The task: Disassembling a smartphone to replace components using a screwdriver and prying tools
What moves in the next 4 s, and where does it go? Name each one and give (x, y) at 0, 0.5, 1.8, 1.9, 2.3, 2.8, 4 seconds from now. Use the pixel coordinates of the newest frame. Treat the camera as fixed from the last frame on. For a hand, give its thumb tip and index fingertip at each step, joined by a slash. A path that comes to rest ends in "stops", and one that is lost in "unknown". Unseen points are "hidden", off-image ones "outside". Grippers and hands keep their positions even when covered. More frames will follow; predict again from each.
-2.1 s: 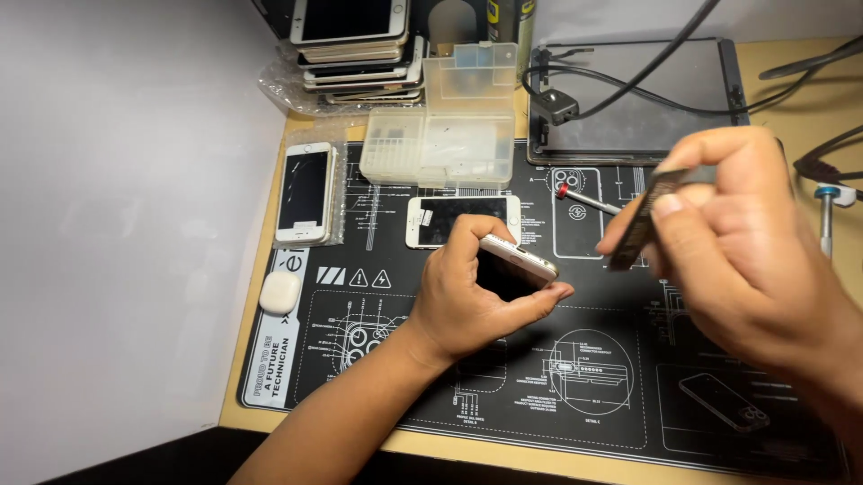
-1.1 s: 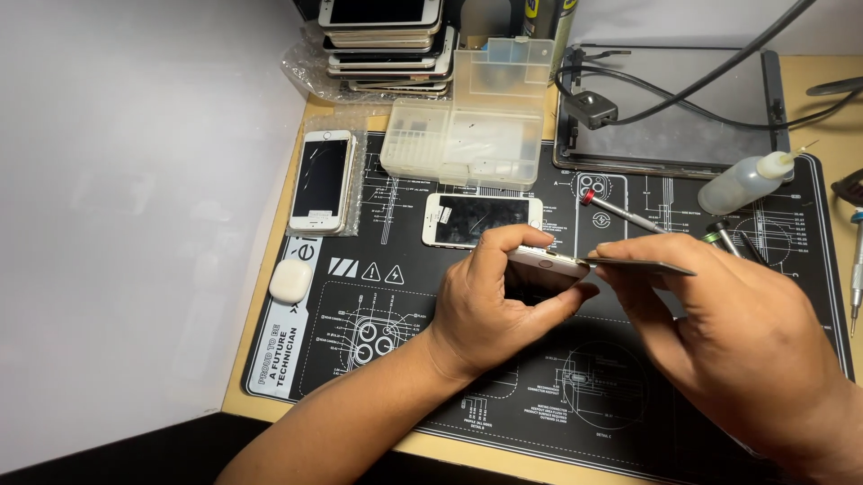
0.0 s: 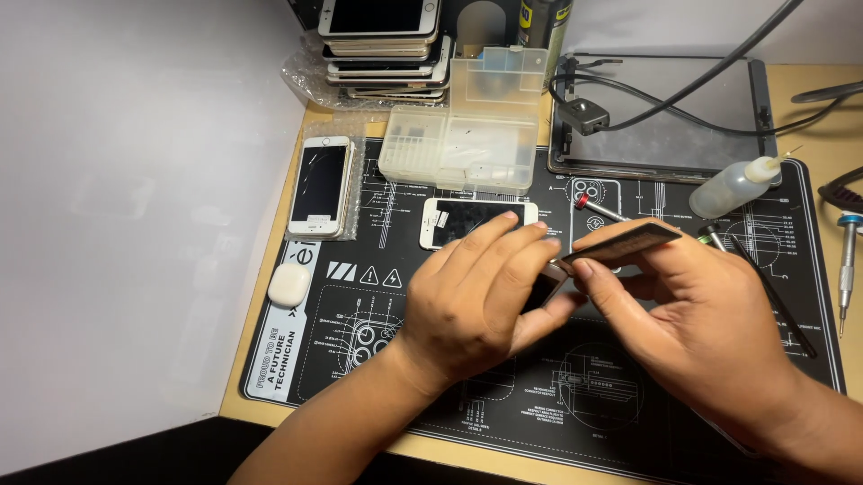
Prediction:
white smartphone with loose screen: (543, 280) (540, 279) (538, 292) (536, 291) (538, 293) (531, 293) (541, 300)
flat black prying tool: (618, 245) (613, 280) (616, 295) (613, 288) (617, 307) (612, 303) (603, 323)
left hand: (577, 284)/(550, 243) (536, 278)/(531, 272) (526, 278)/(513, 287) (524, 275)/(511, 284) (527, 283)/(514, 286) (525, 293)/(516, 277) (539, 279)/(520, 285)
right hand: (585, 269)/(580, 254) (572, 293)/(571, 271) (575, 308)/(575, 287) (575, 305)/(574, 287) (574, 317)/(578, 293) (572, 316)/(573, 295) (564, 329)/(570, 301)

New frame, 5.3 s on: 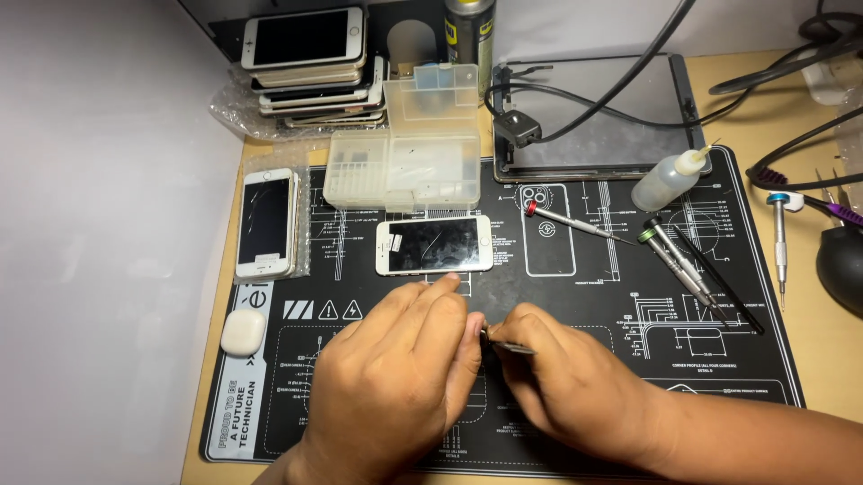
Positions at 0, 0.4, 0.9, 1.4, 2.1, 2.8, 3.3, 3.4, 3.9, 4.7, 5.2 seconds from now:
white smartphone with loose screen: (480, 331) (486, 335) (480, 336) (482, 333) (484, 322) (467, 333) (465, 360) (469, 368) (477, 358) (482, 353) (484, 341)
flat black prying tool: (510, 346) (507, 344) (509, 352) (527, 349) (516, 274) (516, 285) stops
left hand: (471, 314)/(454, 323) (478, 314)/(461, 323) (472, 317)/(456, 326) (472, 320)/(454, 321) (470, 311)/(453, 321) (451, 315)/(448, 326) (444, 329)/(438, 340) (449, 335)/(446, 347) (452, 322)/(460, 327) (452, 315)/(456, 324) (452, 308)/(439, 321)
right hand: (509, 361)/(493, 342) (520, 367)/(501, 344) (524, 361)/(495, 342) (509, 363)/(502, 341) (504, 310)/(522, 297) (525, 383)/(478, 344) (511, 402)/(495, 389) (524, 421)/(500, 407) (536, 404)/(517, 396) (544, 406)/(530, 393) (550, 420)/(540, 384)

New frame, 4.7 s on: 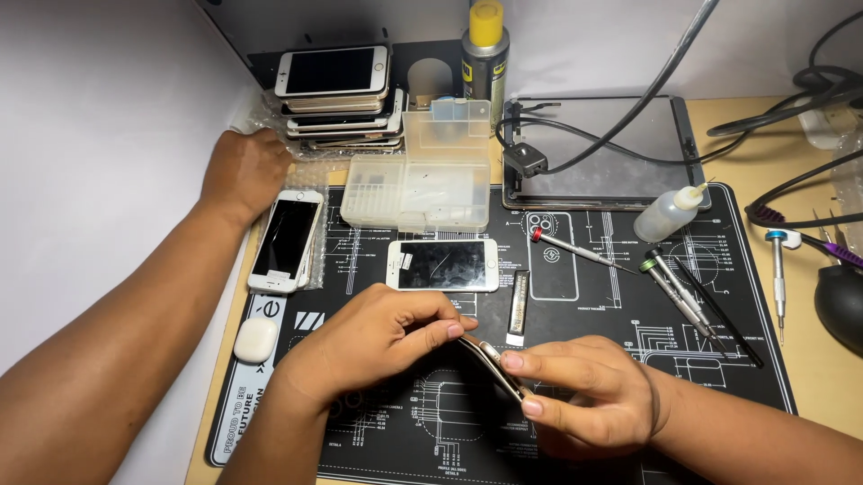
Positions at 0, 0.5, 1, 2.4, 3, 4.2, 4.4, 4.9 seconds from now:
white smartphone with loose screen: (485, 365) (488, 354) (496, 356) (513, 383) (523, 395) (525, 410) (528, 411) (521, 406)
left hand: (458, 326)/(462, 337) (458, 321)/(446, 334) (472, 327)/(488, 322) (501, 412)/(499, 329) (507, 420)/(504, 336) (497, 410)/(517, 348) (498, 409)/(522, 344) (502, 409)/(521, 335)
right hand: (544, 419)/(530, 405) (549, 433)/(541, 397) (546, 433)/(532, 403) (536, 440)/(546, 363) (529, 447)/(524, 363) (538, 462)/(536, 389) (542, 472)/(556, 418) (548, 457)/(540, 419)

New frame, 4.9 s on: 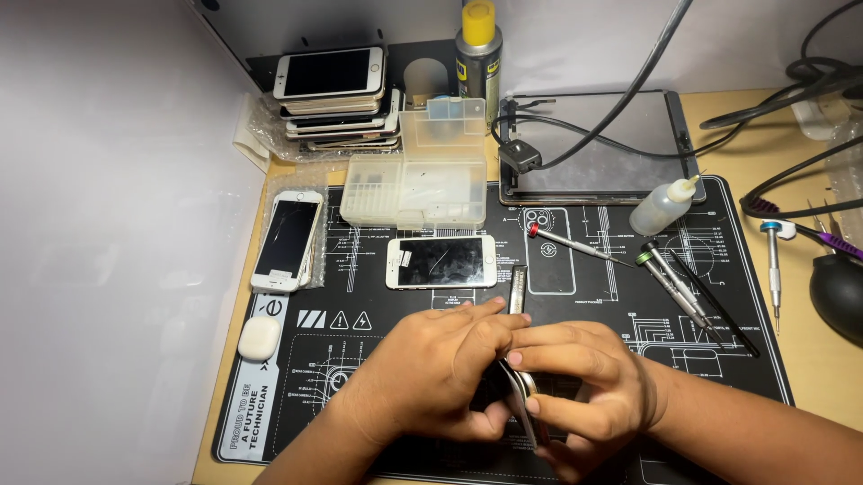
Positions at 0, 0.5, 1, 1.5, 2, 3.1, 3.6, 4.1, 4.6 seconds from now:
left hand: (500, 402)/(518, 330) (496, 399)/(514, 339) (514, 401)/(509, 349) (498, 401)/(509, 345) (498, 408)/(515, 358) (503, 404)/(520, 347) (509, 395)/(527, 315) (511, 405)/(533, 325) (507, 394)/(528, 312)
right hand: (545, 447)/(536, 410) (545, 450)/(544, 401) (545, 445)/(540, 392) (546, 448)/(541, 393) (539, 454)/(529, 374) (538, 454)/(535, 383) (536, 450)/(530, 382) (535, 462)/(541, 397) (531, 464)/(545, 391)

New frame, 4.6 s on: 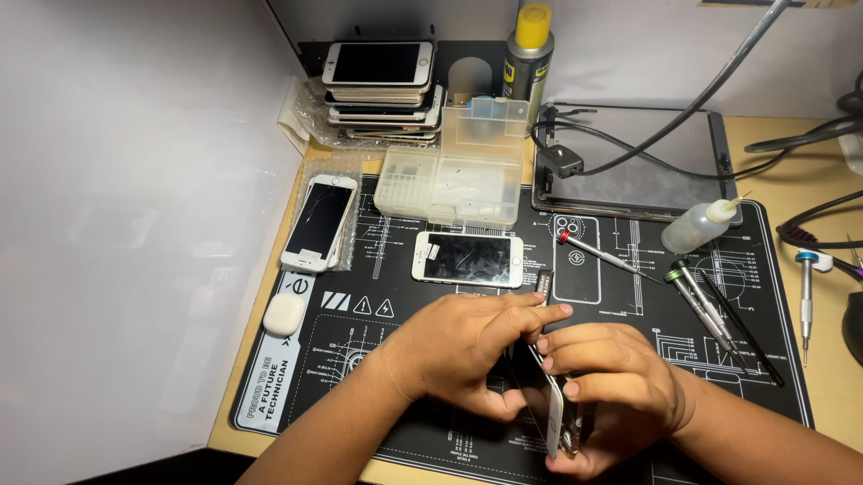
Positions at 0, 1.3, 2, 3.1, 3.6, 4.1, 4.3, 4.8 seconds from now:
white smartphone with loose screen: (545, 395) (536, 359) (484, 348) (469, 357) stops
red-capped screwdriver: (611, 260) (611, 260) (611, 260) (611, 260) (611, 260) (611, 260) (611, 260) (594, 252)
left hand: (527, 394)/(558, 315) (506, 365)/(530, 307) (450, 371)/(468, 313) (427, 383)/(456, 326) (424, 386)/(454, 326) (426, 387)/(452, 327) (425, 388)/(450, 324) (424, 391)/(443, 329)
right hand: (548, 464)/(572, 392) (552, 419)/(584, 330) (510, 394)/(522, 302) (511, 390)/(511, 340) (549, 354)/(515, 318) (562, 320)/(522, 286) (541, 329)/(525, 305) (596, 268)/(616, 275)

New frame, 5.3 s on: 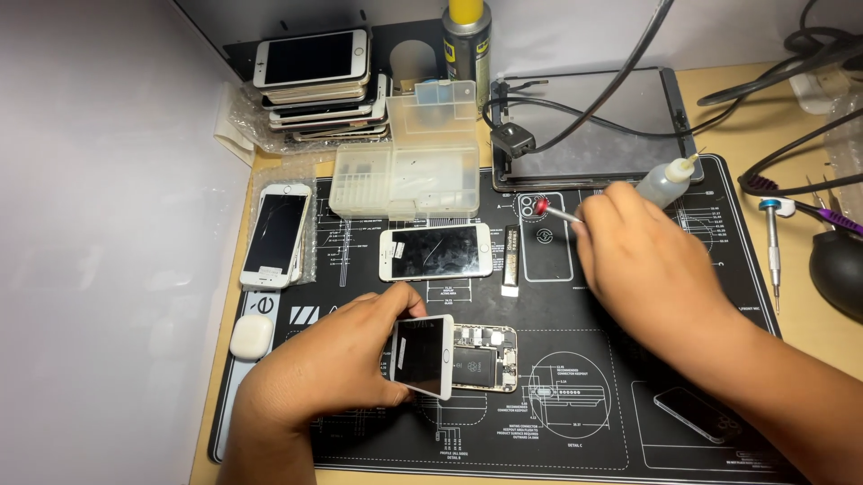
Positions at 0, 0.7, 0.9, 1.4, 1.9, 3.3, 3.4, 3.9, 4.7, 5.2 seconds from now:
red-capped screwdriver: (577, 221) (709, 244) (703, 245) (704, 261) stops
blue-capped screwdriver: (774, 255) (774, 255) (774, 255) (774, 255) (771, 234) (713, 255) stops
right hand: (575, 230)/(596, 232) (718, 258)/(732, 261) (710, 259)/(721, 260) (783, 268)/(796, 282) (764, 249)/(790, 255) (515, 412)/(506, 353) (499, 412)/(491, 344) (488, 388)/(486, 325) (490, 386)/(489, 341) (491, 384)/(482, 336)

